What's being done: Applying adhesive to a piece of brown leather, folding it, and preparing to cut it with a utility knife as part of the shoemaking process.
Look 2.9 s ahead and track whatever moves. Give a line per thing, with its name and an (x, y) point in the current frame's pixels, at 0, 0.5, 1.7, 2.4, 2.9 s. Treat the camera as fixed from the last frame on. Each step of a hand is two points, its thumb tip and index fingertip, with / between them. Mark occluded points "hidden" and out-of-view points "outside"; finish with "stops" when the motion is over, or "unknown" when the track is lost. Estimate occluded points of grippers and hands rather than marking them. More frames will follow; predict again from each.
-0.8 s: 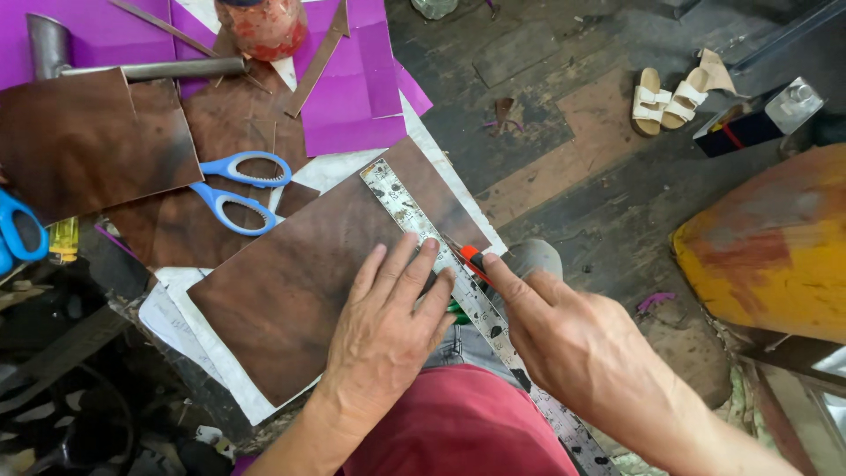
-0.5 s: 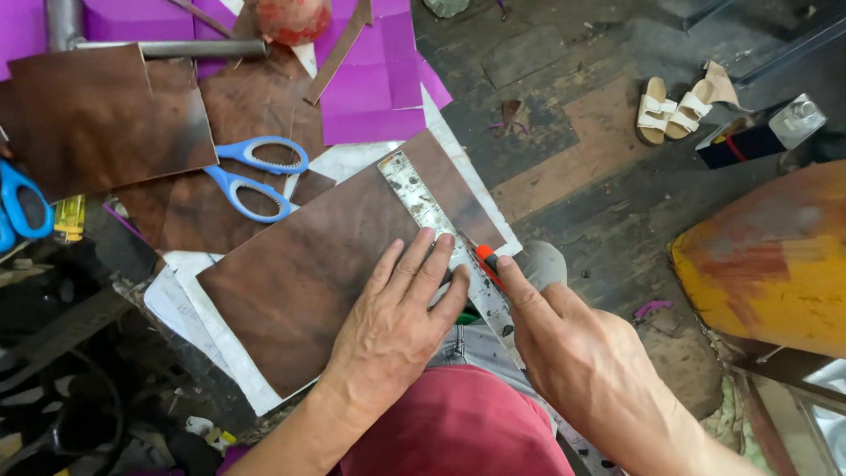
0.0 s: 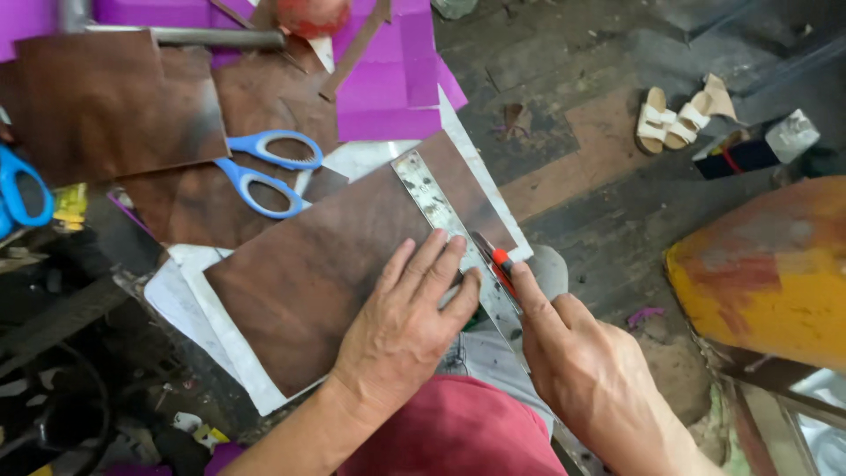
orange and black utility knife: (505, 268) (504, 274) (550, 238) (505, 185) (482, 145)
stained metal ruler: (502, 308) (503, 312) (487, 345) (471, 347) (480, 345)
right hand: (527, 327)/(518, 265) (538, 334)/(519, 275) (528, 266)/(550, 241) (488, 240)/(504, 220) (466, 189)/(488, 174)

